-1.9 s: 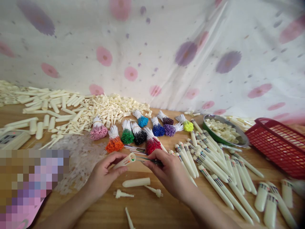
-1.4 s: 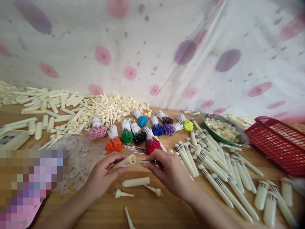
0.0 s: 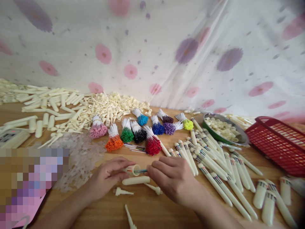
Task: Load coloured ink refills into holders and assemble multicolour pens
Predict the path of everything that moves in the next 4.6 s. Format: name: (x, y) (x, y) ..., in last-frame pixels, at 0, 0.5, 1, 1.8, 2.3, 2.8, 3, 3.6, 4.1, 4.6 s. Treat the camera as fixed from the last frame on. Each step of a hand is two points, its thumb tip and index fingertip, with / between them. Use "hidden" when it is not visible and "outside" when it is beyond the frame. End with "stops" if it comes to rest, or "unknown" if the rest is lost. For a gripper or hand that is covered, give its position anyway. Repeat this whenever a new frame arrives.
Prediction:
teal tweezers: (144, 172) (141, 176) (144, 173) (145, 177) (145, 177) (144, 177) (144, 178) (148, 176) stops
left hand: (128, 173)/(136, 165) (127, 173)/(132, 167) (129, 174)/(137, 164) (126, 173)/(127, 168) (126, 173)/(128, 167) (127, 174)/(130, 168) (128, 174)/(131, 169) (129, 174)/(131, 168) (129, 176)/(133, 170) (127, 172)/(129, 167)
right hand: (151, 174)/(151, 178) (149, 184)/(151, 186) (148, 181)/(154, 186) (146, 175)/(150, 179) (146, 175)/(152, 182) (147, 173)/(154, 184) (148, 175)/(154, 186) (148, 174)/(154, 181) stops

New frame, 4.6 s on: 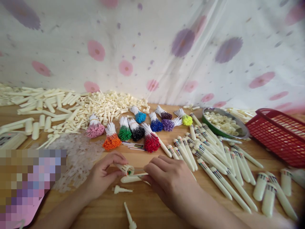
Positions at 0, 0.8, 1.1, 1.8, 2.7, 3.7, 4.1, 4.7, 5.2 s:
cream slotted pen holder: (126, 169) (129, 171) (129, 171) (131, 170) (128, 173) (124, 170) (120, 157) (114, 151) (115, 152)
teal tweezers: (143, 175) (141, 172) (141, 172) (142, 168) (140, 174) (153, 160) (146, 160) (153, 162) (153, 162)
left hand: (124, 170)/(126, 165) (126, 174)/(133, 165) (125, 174)/(133, 165) (128, 175)/(133, 167) (127, 179)/(128, 170) (126, 172)/(124, 167) (124, 162)/(118, 158) (118, 153)/(114, 151) (119, 156)/(115, 155)
right hand: (145, 171)/(151, 180) (150, 172)/(153, 183) (150, 173)/(154, 183) (149, 169)/(150, 173) (149, 176)/(153, 182) (152, 162)/(155, 163) (154, 159)/(151, 159) (136, 132)/(140, 131) (141, 135)/(142, 141)

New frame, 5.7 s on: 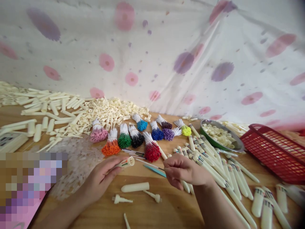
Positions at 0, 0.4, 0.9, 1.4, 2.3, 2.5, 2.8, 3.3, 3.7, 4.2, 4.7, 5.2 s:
cream slotted pen holder: (126, 163) (130, 168) (134, 177) (130, 172) (129, 168) (127, 171) (127, 173) (128, 173) (128, 174) (129, 176) (133, 178) (134, 182)
teal tweezers: (155, 170) (155, 170) (155, 170) (155, 167) (155, 162) (156, 162) (148, 175) (145, 176) (145, 177) (144, 177) (148, 177) (149, 181)
black ink refill: (151, 165) (151, 170) (147, 176) hidden hidden hidden hidden hidden hidden hidden hidden hidden
left hand: (119, 168)/(127, 159) (120, 172)/(132, 162) (126, 179)/(136, 170) (123, 175)/(132, 166) (127, 173)/(129, 166) (126, 177)/(126, 168) (125, 174)/(127, 169) (124, 174)/(127, 170) (124, 175)/(128, 169) (124, 179)/(130, 171) (130, 184)/(137, 176) (132, 189)/(139, 180)
right hand: (163, 170)/(176, 180) (166, 170)/(177, 176) (152, 177)/(163, 181) (144, 165)/(146, 181) (157, 164)/(157, 166) (158, 166)/(156, 160) (152, 173)/(147, 169) (150, 176)/(147, 177) (150, 178)/(147, 179) (152, 182)/(148, 180) (158, 185)/(149, 179) (160, 187)/(150, 179)

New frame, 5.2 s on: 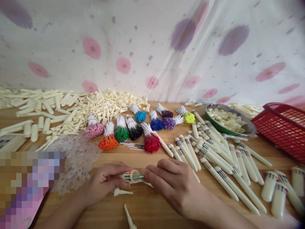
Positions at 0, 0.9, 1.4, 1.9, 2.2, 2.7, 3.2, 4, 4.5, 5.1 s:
cream slotted pen holder: (130, 176) (129, 182) (131, 180) (119, 172) (117, 164) (115, 159) (114, 159) (116, 161) (117, 162) (115, 159)
teal tweezers: (140, 178) (141, 186) (140, 184) (147, 158) (146, 160) (152, 162) stops
left hand: (128, 183)/(135, 174) (128, 183)/(133, 175) (129, 186)/(134, 176) (122, 174)/(117, 169) (121, 169)/(114, 164) (120, 166)/(113, 163) (119, 166)/(112, 163) (120, 168)/(114, 164) (120, 167)/(115, 164) (121, 165)/(115, 162)
right hand: (154, 183)/(145, 173) (153, 200)/(147, 189) (151, 192)/(147, 182) (152, 160)/(153, 161) (149, 160)/(152, 160) (143, 117)/(145, 117) (138, 115)/(140, 113) (139, 113)/(140, 110) unknown

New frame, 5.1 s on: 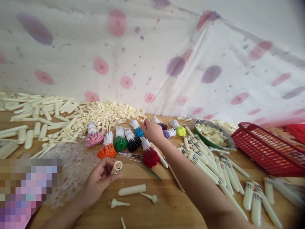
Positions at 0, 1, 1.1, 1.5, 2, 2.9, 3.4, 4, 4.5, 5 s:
bundle of red refills: (149, 155) (159, 130) (158, 132) (160, 129) stops
bundle of light blue refills: (138, 130) (138, 130) (138, 130) (136, 131) (138, 130) (135, 142) stops
bundle of black refills: (132, 141) (132, 141) (132, 141) (132, 141) (130, 138) (121, 141) stops
bundle of green refills: (120, 141) (120, 141) (120, 141) (120, 141) (120, 141) (108, 143) stops
bundle of orange refills: (107, 148) (107, 148) (107, 148) (107, 148) (107, 148) (93, 153) stops
right hand: (141, 126)/(144, 125) (159, 125)/(159, 120) (155, 125)/(157, 122) (136, 127)/(139, 126) (128, 145)/(135, 137) (137, 135)/(139, 134) (143, 137)/(146, 144) (133, 136)/(138, 142) (134, 139)/(135, 138) (136, 138)/(136, 140)

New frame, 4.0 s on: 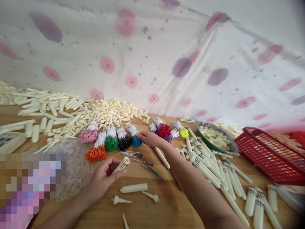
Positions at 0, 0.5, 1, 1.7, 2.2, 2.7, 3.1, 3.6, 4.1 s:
cream slotted pen holder: (122, 165) (122, 165) (122, 165) (124, 163) (122, 163) (128, 168) (127, 171) (127, 172) (128, 172)
light blue ink refill: hidden hidden hidden (141, 155) (154, 155) (148, 161) (150, 163) (148, 166) (146, 168)
left hand: (125, 170)/(121, 167) (125, 170)/(122, 167) (125, 170)/(121, 167) (123, 167)/(124, 161) (121, 166)/(123, 160) (121, 170)/(129, 162) (126, 176)/(131, 165) (126, 176)/(131, 166) (127, 177)/(133, 168)
right hand: (136, 135)/(141, 141) (137, 138)/(138, 137) (139, 138)/(138, 139) (145, 147)/(149, 150) (167, 155)/(167, 157) (161, 159)/(160, 160) (163, 161)/(161, 163) (159, 163)/(158, 166) (156, 166)/(154, 169)

